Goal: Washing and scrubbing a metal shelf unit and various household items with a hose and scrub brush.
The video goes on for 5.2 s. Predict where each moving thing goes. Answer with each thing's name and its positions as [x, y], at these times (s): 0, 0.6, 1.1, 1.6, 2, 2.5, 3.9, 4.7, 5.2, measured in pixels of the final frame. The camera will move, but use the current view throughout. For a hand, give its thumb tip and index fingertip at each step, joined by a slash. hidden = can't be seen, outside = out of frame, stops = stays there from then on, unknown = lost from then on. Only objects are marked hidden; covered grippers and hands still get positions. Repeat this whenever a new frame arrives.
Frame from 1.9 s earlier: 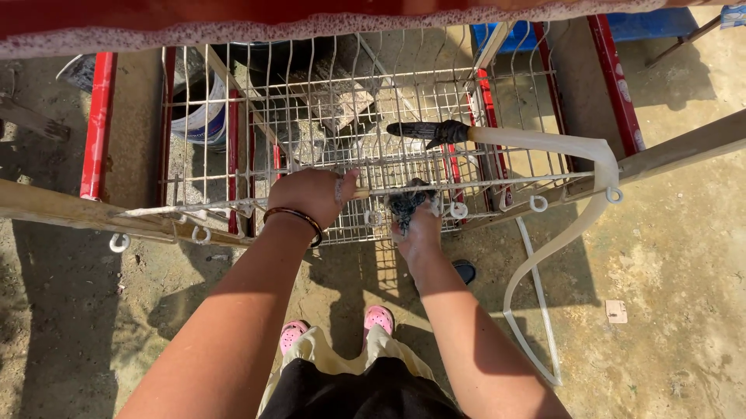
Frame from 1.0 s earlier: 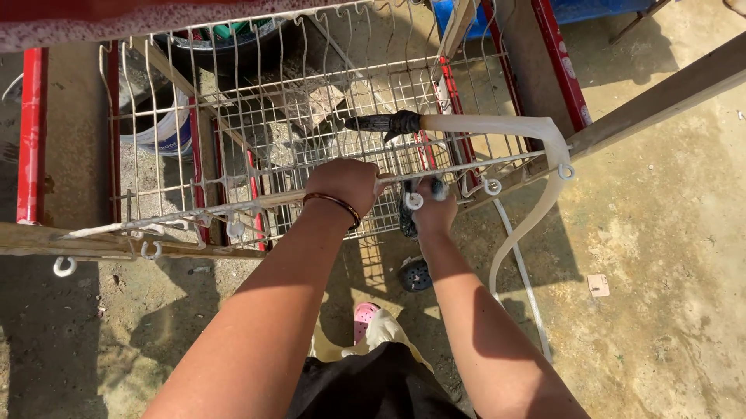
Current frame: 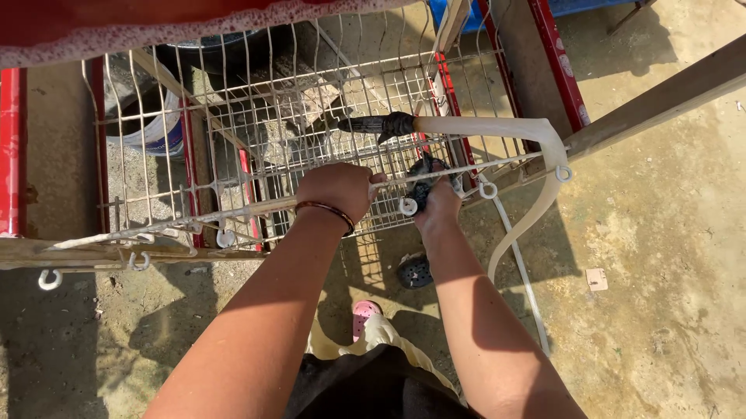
dark green mesh scrubber: [423, 180] [398, 197] [434, 238] [459, 186] [463, 201] [466, 187] [491, 192] [506, 191] [483, 199]
right hand: [439, 169]/[432, 165] [408, 175]/[392, 172] [456, 215]/[445, 205] [475, 173]/[474, 172] [476, 187]/[475, 193] [481, 176]/[478, 182] [515, 178]/[501, 185] [496, 197]/[531, 190] [496, 191]/[500, 196]

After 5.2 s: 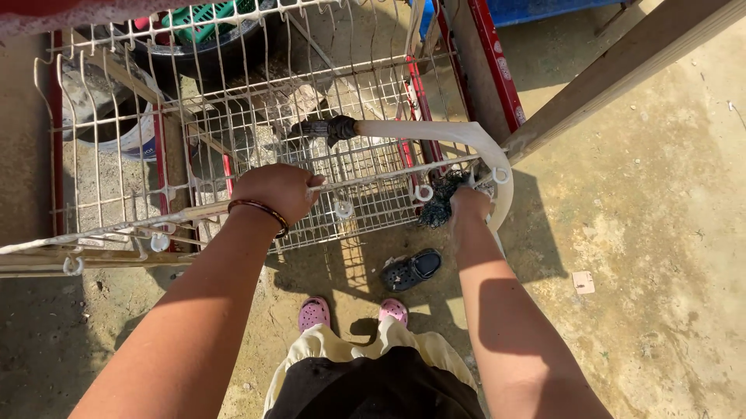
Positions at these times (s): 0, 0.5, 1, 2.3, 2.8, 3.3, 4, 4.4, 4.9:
dark green mesh scrubber: [445, 196] [369, 132] [409, 184] [460, 219] [467, 209] [410, 183] [319, 137] [362, 111] [310, 89]
left hand: [316, 195]/[313, 188] [329, 193]/[305, 182] [319, 198]/[294, 196] [288, 190]/[282, 189] [294, 185]/[286, 196] [290, 185]/[284, 192] [289, 109]/[320, 93] [294, 132]/[282, 111] [248, 159]/[236, 155]
right hand: [458, 187]/[463, 192] [354, 149]/[384, 134] [368, 140]/[384, 154] [455, 181]/[479, 182] [451, 195]/[490, 176] [432, 164]/[410, 146] [317, 143]/[332, 124] [370, 73]/[366, 75] [328, 80]/[331, 69]

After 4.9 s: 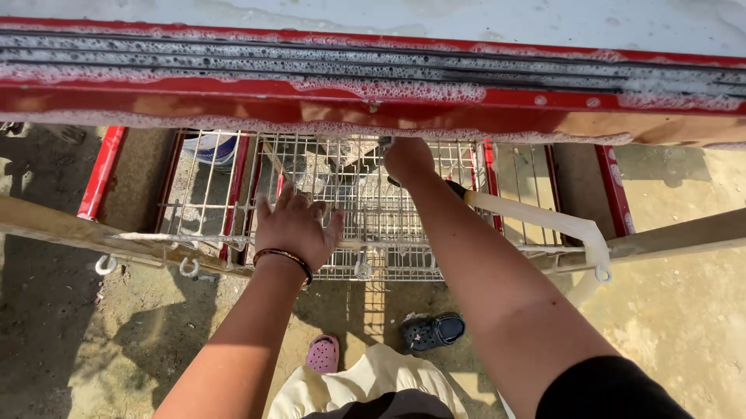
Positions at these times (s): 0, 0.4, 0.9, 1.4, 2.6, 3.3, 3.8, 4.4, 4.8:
dark green mesh scrubber: [388, 154] [468, 138] [455, 159] [451, 150] [427, 111] [429, 125] [470, 104] [513, 139] [503, 125]
left hand: [341, 214]/[321, 204] [338, 208]/[319, 200] [339, 207]/[319, 201] [338, 205]/[318, 202] [337, 203]/[318, 210] [339, 202]/[322, 206] [327, 203]/[313, 206] stops
right hand: [408, 150]/[411, 140] [475, 134]/[477, 129] [470, 170]/[460, 159] [463, 145]/[469, 125] [445, 114]/[444, 104] [444, 134]/[429, 120] [469, 122]/[475, 110] [513, 131]/[514, 130] [508, 131]/[500, 110]

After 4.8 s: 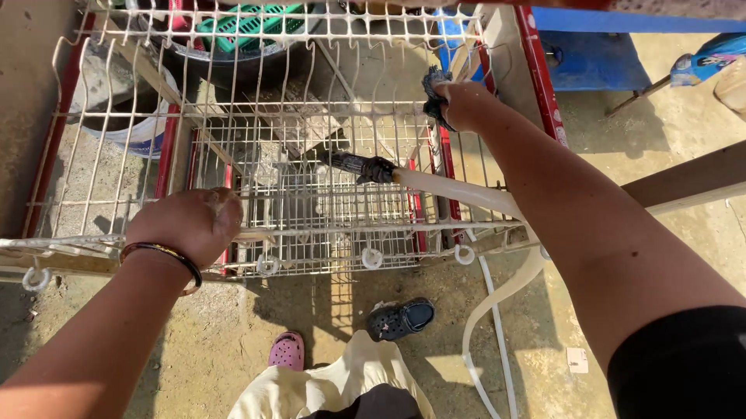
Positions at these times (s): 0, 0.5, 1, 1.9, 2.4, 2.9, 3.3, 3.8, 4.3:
dark green mesh scrubber: [437, 97] [446, 93] [445, 70] [445, 158] [461, 159] [363, 112] [217, 176] [218, 145] [229, 177]
left hand: [233, 201]/[225, 197] [382, 231]/[340, 213] [392, 227]/[346, 216] [383, 227]/[336, 223] [386, 230]/[330, 231] [333, 205]/[316, 175] [184, 215]/[115, 203] [171, 232]/[125, 218] [173, 231]/[127, 218]
right hand: [442, 103]/[433, 81] [441, 75]/[453, 78] [432, 63]/[466, 54] [448, 147]/[458, 139] [470, 148]/[477, 145] [357, 108]/[363, 93] [210, 173]/[223, 141] [228, 155]/[224, 132] [219, 173]/[221, 150]

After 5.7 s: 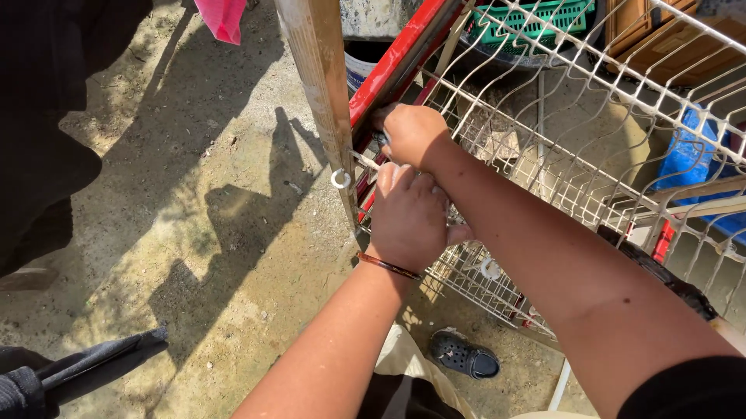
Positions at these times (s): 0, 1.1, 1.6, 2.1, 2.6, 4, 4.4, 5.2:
dark green mesh scrubber: [381, 136] [400, 164] [449, 171] [466, 136] [424, 179] [684, 247] hidden outside
left hand: [489, 246]/[444, 198] [470, 221]/[392, 160] [470, 230]/[397, 165] [417, 232]/[399, 160] [407, 225]/[394, 159] [402, 221]/[385, 155] [401, 209]/[381, 158] [420, 214]/[386, 150]
right hand: [392, 144]/[398, 129] [407, 172]/[391, 149] [447, 182]/[446, 163] [457, 135]/[464, 123] [431, 186]/[432, 165] [675, 265]/[742, 237] unknown

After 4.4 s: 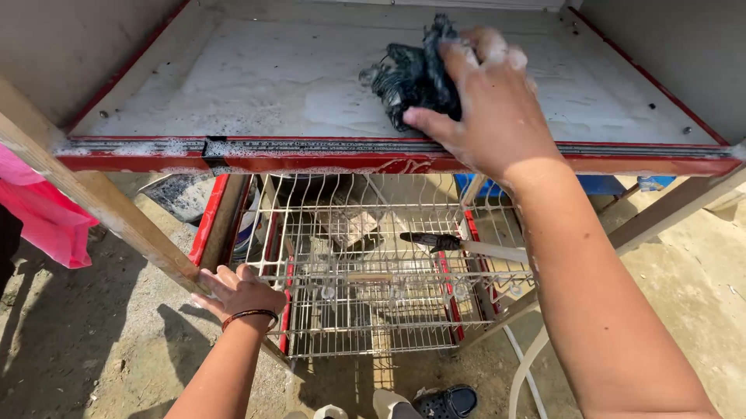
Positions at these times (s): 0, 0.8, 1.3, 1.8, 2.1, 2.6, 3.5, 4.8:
dark green mesh scrubber: [414, 81] [465, 137] [498, 162] stops
translucent hose with black nozzle: [499, 250] [499, 250] [499, 250] [497, 254] [493, 250] [523, 226] [529, 354] [495, 375]
left hand: [281, 300]/[248, 275] [300, 295]/[251, 269] [329, 314]/[290, 295] [398, 352]/[372, 324] [446, 345]/[424, 320] [413, 351]/[399, 329] [518, 272]/[511, 280] [483, 304]/[472, 300]
right hand: [445, 80]/[476, 39] [539, 164]/[547, 170] [588, 211]/[611, 217] [517, 269]/[519, 252] [516, 262]/[519, 247] [531, 247]/[551, 242] [548, 403]/[546, 380] outside/[515, 397]

